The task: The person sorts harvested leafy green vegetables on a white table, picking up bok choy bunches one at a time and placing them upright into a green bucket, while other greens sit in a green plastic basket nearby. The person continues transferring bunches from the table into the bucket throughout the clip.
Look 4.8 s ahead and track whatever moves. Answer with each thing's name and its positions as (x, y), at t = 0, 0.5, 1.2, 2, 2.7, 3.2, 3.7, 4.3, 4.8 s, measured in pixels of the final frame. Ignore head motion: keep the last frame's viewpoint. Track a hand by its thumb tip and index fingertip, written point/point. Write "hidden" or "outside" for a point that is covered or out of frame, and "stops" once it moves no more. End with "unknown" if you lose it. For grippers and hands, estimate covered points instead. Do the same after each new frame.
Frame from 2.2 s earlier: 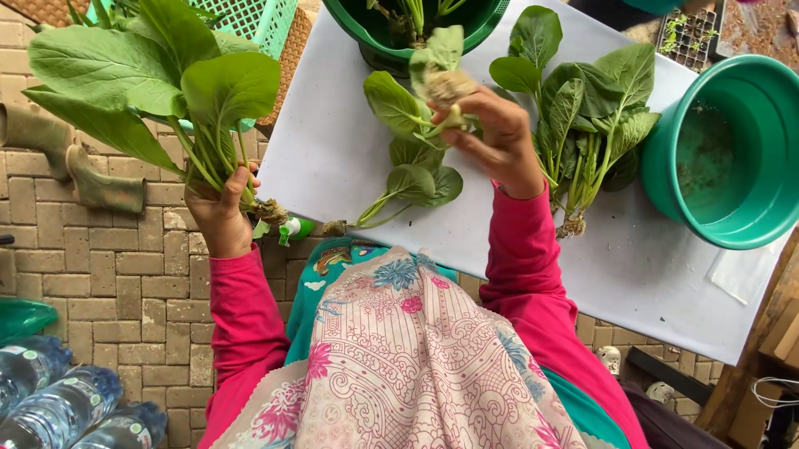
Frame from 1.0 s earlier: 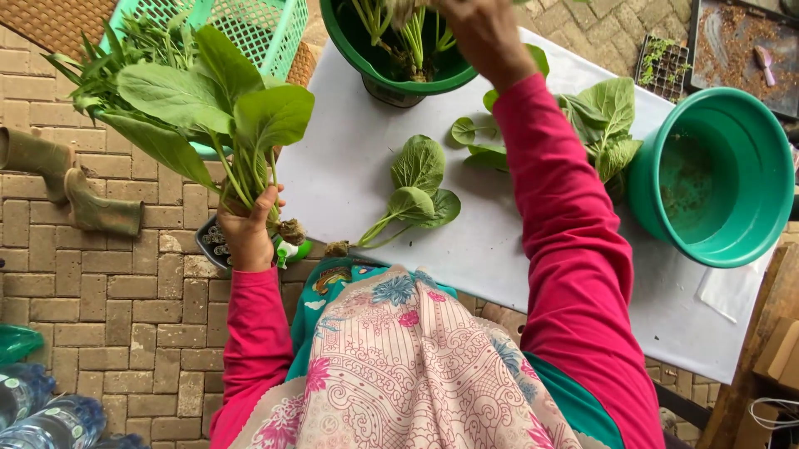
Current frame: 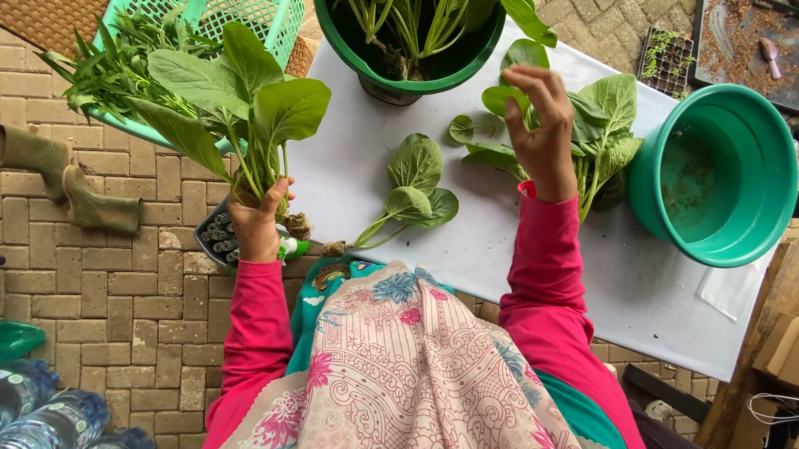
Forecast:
bok choy bunch with broad leaves: (240, 125) (252, 131) (298, 144) (365, 150) stops
big leafy bok choy bunch: (402, 31) (402, 31) (402, 31) (402, 31) (402, 31) outside outside outside outside
left hand: (282, 180)/(273, 169) (289, 184)/(275, 164) (317, 187)/(309, 177) (370, 90)/(360, 73) (399, 60)/(381, 58) (422, 14)/(410, 3) (406, 13)/outside (399, 21)/(387, 8) (388, 55)/(375, 35)
right hand: (511, 98)/(508, 75) (395, 255)/(396, 255) (437, 112)/(434, 109) (434, 33)/outside (428, 23)/(433, 4) (425, 22)/outside (413, 6)/(433, 1) (413, 3)/outside outside

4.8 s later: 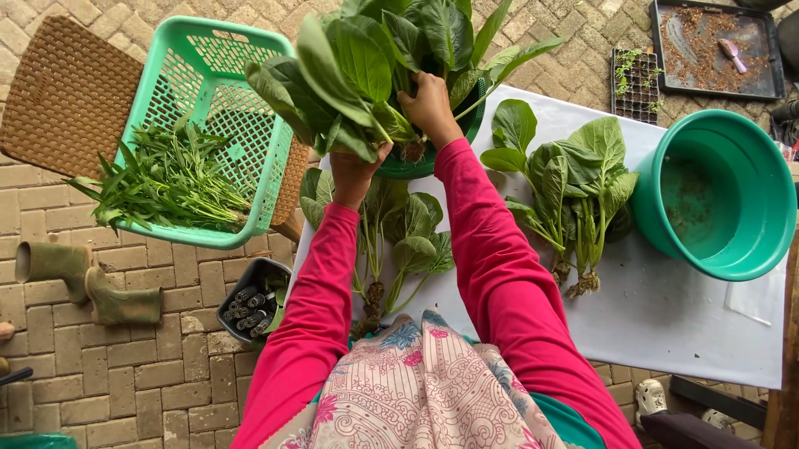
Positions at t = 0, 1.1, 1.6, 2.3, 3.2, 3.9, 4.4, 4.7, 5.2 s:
bok choy bunch with broad leaves: (376, 224) (376, 224) (376, 224) (376, 224) (376, 224) (369, 239) (369, 247) (385, 262) (385, 262)
small round-leaved bok choy: (416, 249) (416, 249) (416, 249) (416, 249) (421, 266) (449, 268) stops
large-leaved bok choy: (437, 56) (575, 88) (614, 213) (603, 235) (580, 240) (502, 241) (475, 254) (481, 253) (481, 253)
slender bok choy: hidden hidden hidden hidden hidden (373, 218) (378, 229) (419, 251) (481, 133)
big leafy bok choy bunch: (347, 87) (382, 90) (427, 156) stops
left hand: (387, 149)/(373, 134) (402, 125)/(380, 110) (389, 159)/(373, 138) (369, 283)/(312, 266) (410, 307)/(405, 271) (391, 277)/(371, 262) (376, 289)/(357, 263) (425, 313)/(403, 287) (392, 290)/(374, 271)
right hand: (400, 91)/(415, 78) (533, 126)/(547, 104) (566, 259)/(562, 238) (549, 272)/(556, 252) (532, 285)/(536, 267) (486, 289)/(485, 275) (502, 306)/(508, 291) (456, 309)/(443, 291) (463, 126)/(460, 133)

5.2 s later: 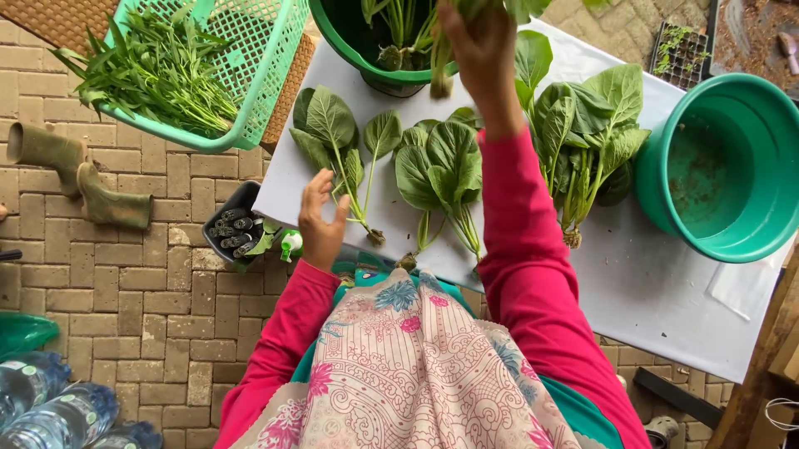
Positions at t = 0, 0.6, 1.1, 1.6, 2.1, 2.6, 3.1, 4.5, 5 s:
bok choy bunch with broad leaves: (340, 152) (340, 152) (340, 152) (340, 152) (337, 157) (352, 176) (347, 183) (733, 305) (703, 279)
small round-leaved bok choy: (418, 187) (418, 187) (418, 187) (418, 187) (418, 187) (405, 187) (348, 182) (731, 304) (703, 279)
large-leaved bok choy: (452, 177) (452, 177) (452, 177) (458, 181) (463, 165) (437, 166) (342, 161) (747, 306) (717, 279)
left hand: (352, 199)/(334, 175) (322, 198)/(314, 193) (317, 191)/(322, 207) (332, 197)/(330, 207) (343, 205)/(336, 199) (368, 235)/(368, 216) (345, 232)/(348, 227) (553, 262)/(564, 231) (399, 116)/(391, 86)
right hand: (444, 8)/(440, 21) (477, 77)/(482, 72) (461, 244)/(491, 216) (454, 237)/(467, 227) (437, 212)/(444, 207) (413, 214)/(421, 203) (363, 241)/(382, 200) (690, 281)/(714, 306) (728, 247)/(727, 253)

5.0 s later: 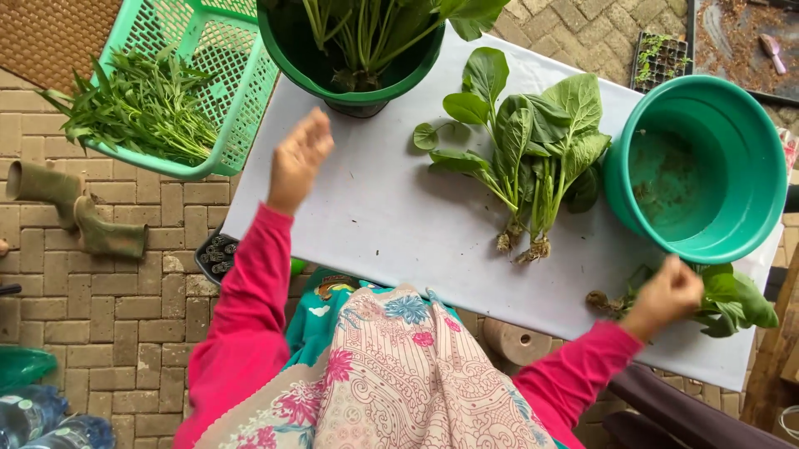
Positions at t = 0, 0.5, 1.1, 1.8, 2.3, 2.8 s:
big leafy bok choy bunch: (362, 37) outside outside (207, 46) (268, 178) (270, 167)
left hand: (328, 140)/(321, 114) (336, 25)/(324, 32) (352, 16)/(357, 27) (273, 138)/(274, 115) (310, 236)/(312, 221) (314, 220)/(318, 212)
right hand: (673, 260)/(674, 267) (380, 28)/(411, 62) (364, 19)/(377, 29) (271, 152)/(303, 68) (303, 217)/(299, 168) (305, 194)/(299, 155)

